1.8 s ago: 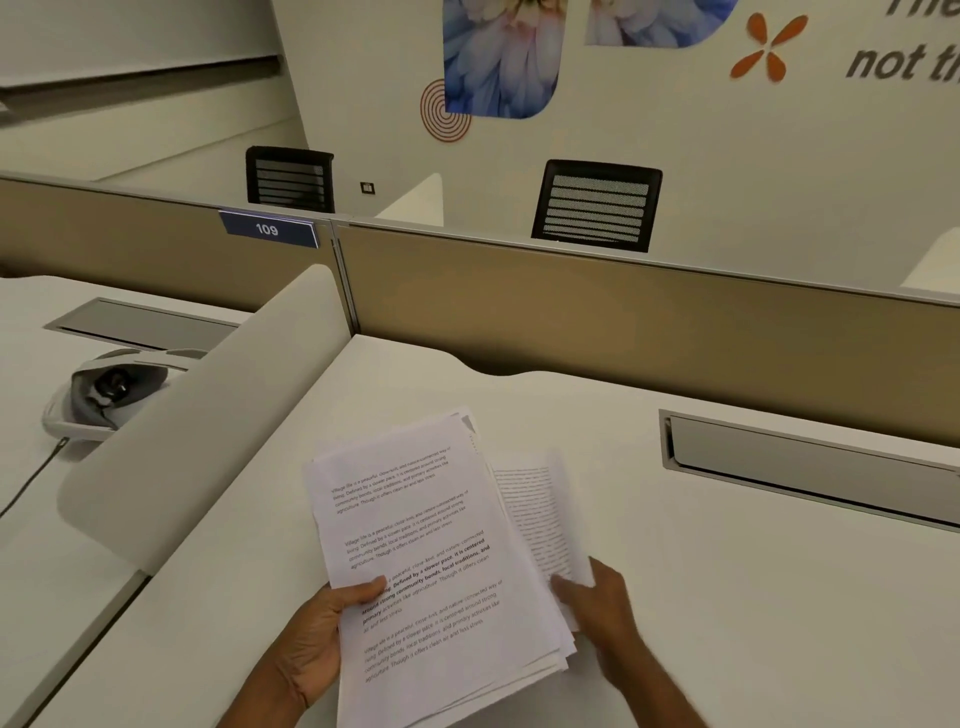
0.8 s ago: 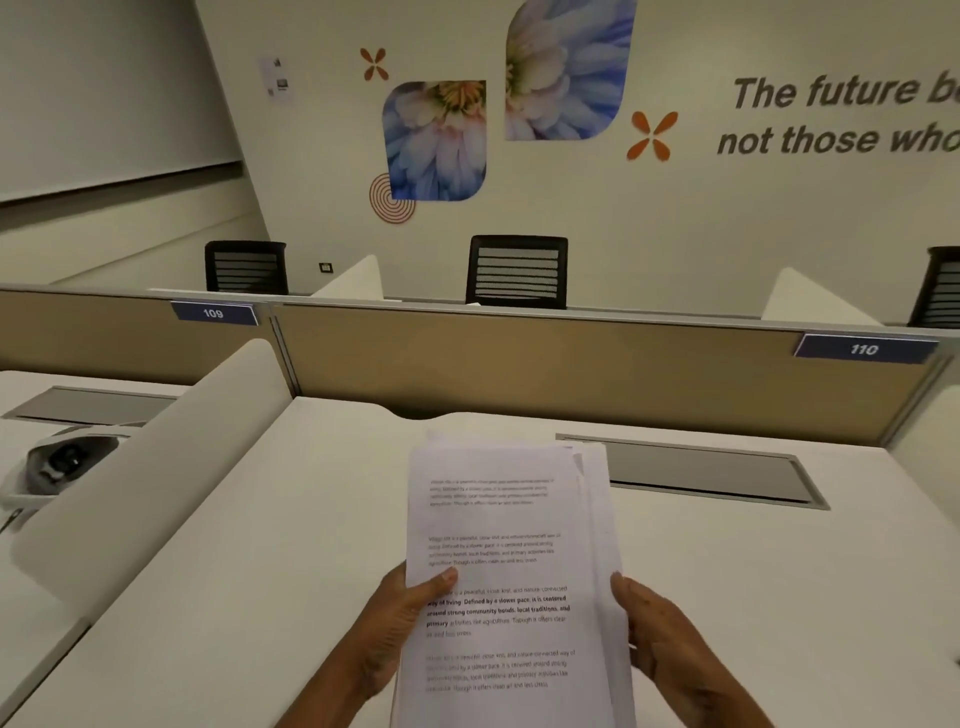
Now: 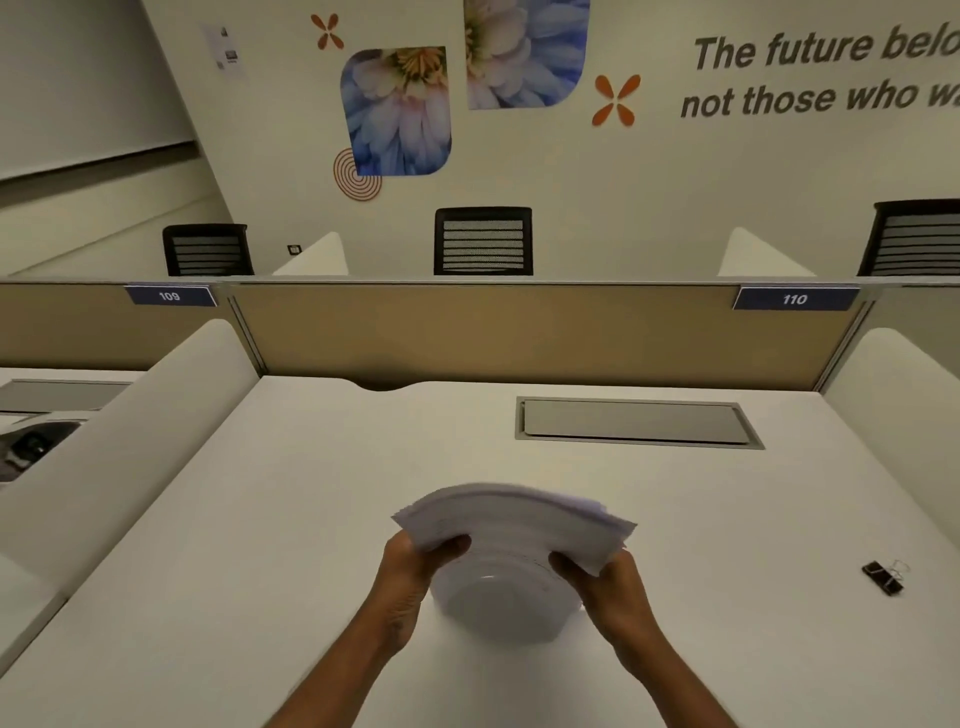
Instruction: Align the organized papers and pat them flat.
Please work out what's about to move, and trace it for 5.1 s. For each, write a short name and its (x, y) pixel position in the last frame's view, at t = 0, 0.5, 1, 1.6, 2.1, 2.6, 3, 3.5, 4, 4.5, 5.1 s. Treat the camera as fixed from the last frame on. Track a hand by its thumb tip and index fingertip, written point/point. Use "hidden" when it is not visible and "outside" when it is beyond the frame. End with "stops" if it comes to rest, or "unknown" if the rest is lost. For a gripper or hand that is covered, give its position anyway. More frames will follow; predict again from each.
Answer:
stack of printed papers: (510, 552) (519, 552) (520, 571) (531, 549) (529, 557) (542, 547) (521, 553) (524, 559) (516, 560) (519, 556) (515, 546)
left hand: (475, 543)/(467, 514) (472, 540)/(473, 514) (480, 523)/(476, 497) (481, 538)/(482, 508) (487, 566)/(490, 540) (473, 506)/(496, 518) (471, 498)/(480, 515) (442, 564)/(448, 532) (462, 563)/(454, 531) (453, 553)/(448, 520) (435, 491)/(450, 519)
right hand: (554, 554)/(555, 556) (554, 533)/(553, 520) (557, 523)/(558, 503) (565, 532)/(563, 521) (569, 555)/(566, 572) (621, 528)/(605, 518) (587, 543)/(582, 545) (599, 571)/(594, 555) (578, 581)/(580, 547) (585, 563)/(589, 536) (610, 508)/(592, 541)

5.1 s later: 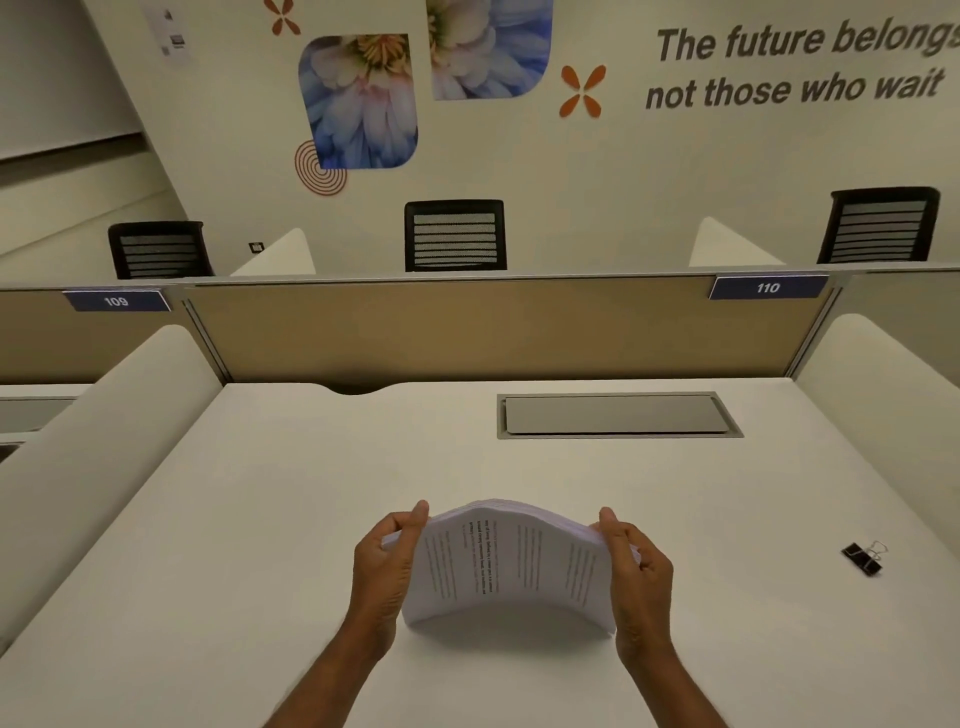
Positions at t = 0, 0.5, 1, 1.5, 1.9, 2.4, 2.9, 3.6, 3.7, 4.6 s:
stack of printed papers: (507, 558) (509, 555) (510, 558) (518, 558) (515, 545) (514, 551) (517, 555) (495, 556) (509, 565) (532, 546)
left hand: (420, 504)/(437, 532) (445, 519)/(444, 528) (443, 563)/(434, 535) (446, 560)/(443, 531) (447, 554)/(443, 524) (447, 559)/(444, 530) (444, 553)/(444, 541) (481, 619)/(452, 577) (497, 627)/(469, 589) (486, 551)/(482, 530)
right hand: (604, 512)/(587, 548) (598, 511)/(588, 532) (580, 561)/(586, 527) (576, 552)/(581, 537) (577, 552)/(585, 529) (580, 558)/(584, 536) (589, 564)/(586, 562) (591, 566)/(580, 539) (556, 574)/(561, 549) (576, 537)/(565, 526)

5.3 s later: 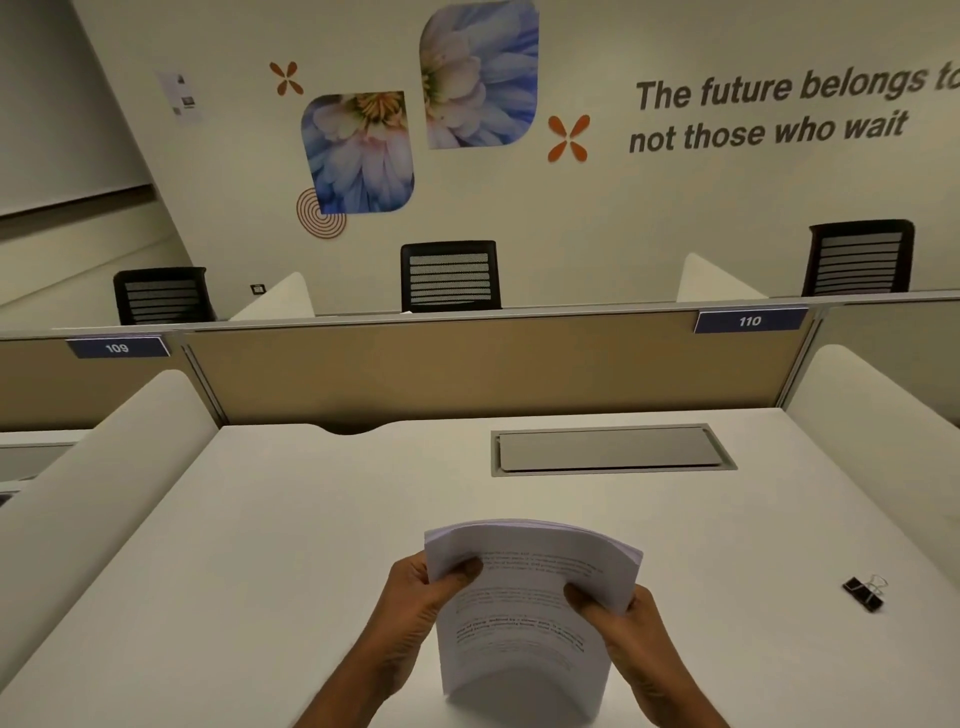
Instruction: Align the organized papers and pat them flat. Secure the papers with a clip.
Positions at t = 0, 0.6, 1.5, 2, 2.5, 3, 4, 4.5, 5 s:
stack of printed papers: (525, 612) (553, 598) (581, 640) (652, 636) (726, 633) (744, 635) (721, 642) (694, 652) (672, 658)
black binder clip: (862, 594) (862, 594) (862, 594) (862, 594) (862, 594) (851, 580) (826, 549) (768, 558) (743, 544)
left hand: (477, 562)/(485, 553) (491, 491)/(511, 508) (610, 517)/(611, 549) (678, 537)/(668, 564) (759, 542)/(749, 561) (777, 554)/(764, 569) (762, 568)/(753, 583) (752, 580)/(743, 589) (729, 575)/(720, 587)
right hand: (567, 592)/(551, 584) (600, 561)/(601, 551) (617, 508)/(608, 533) (709, 525)/(711, 565) (786, 539)/(803, 568) (855, 536)/(856, 556) (843, 533)/(833, 543) (774, 537)/(764, 536) (741, 525)/(734, 512)

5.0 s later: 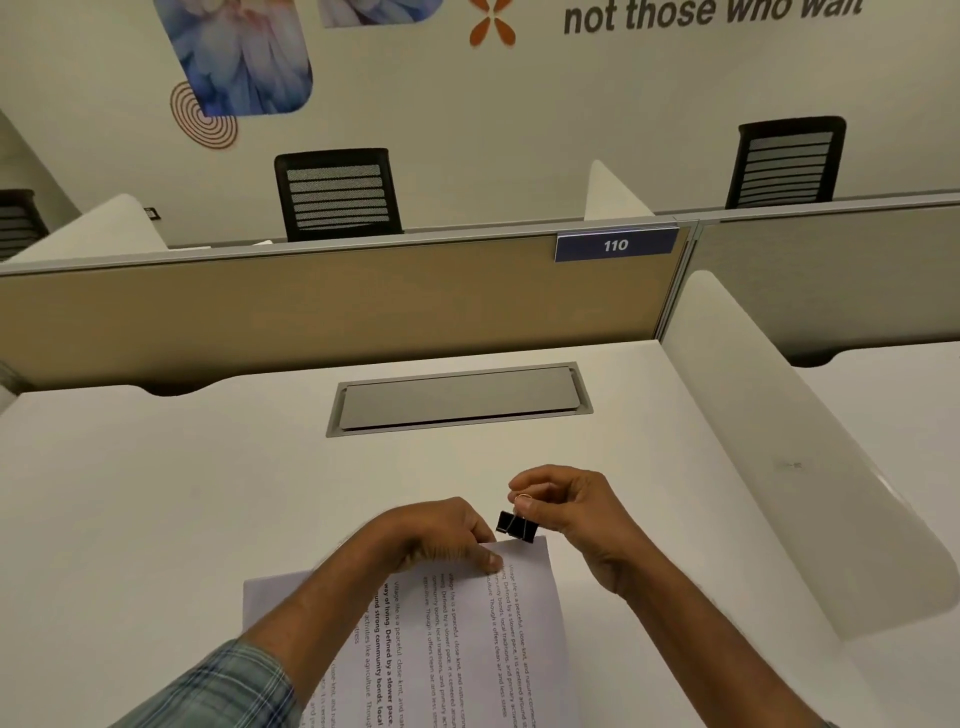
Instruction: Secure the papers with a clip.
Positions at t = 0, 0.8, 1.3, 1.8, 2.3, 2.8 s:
stack of printed papers: (417, 660) (395, 682) (397, 687) (415, 681) (501, 607) (599, 540)
black binder clip: (518, 525) (494, 535) (495, 551) (515, 553) (511, 452) (517, 436)
left hand: (502, 559)/(499, 568) (482, 568)/(478, 578) (480, 569)/(476, 578) (503, 568)/(500, 576) (510, 485)/(514, 490) (535, 471)/(538, 465)
right hand: (514, 505)/(510, 490) (491, 518)/(489, 500) (491, 531)/(492, 515) (501, 529)/(505, 513) (703, 541)/(617, 589) (665, 571)/(663, 551)

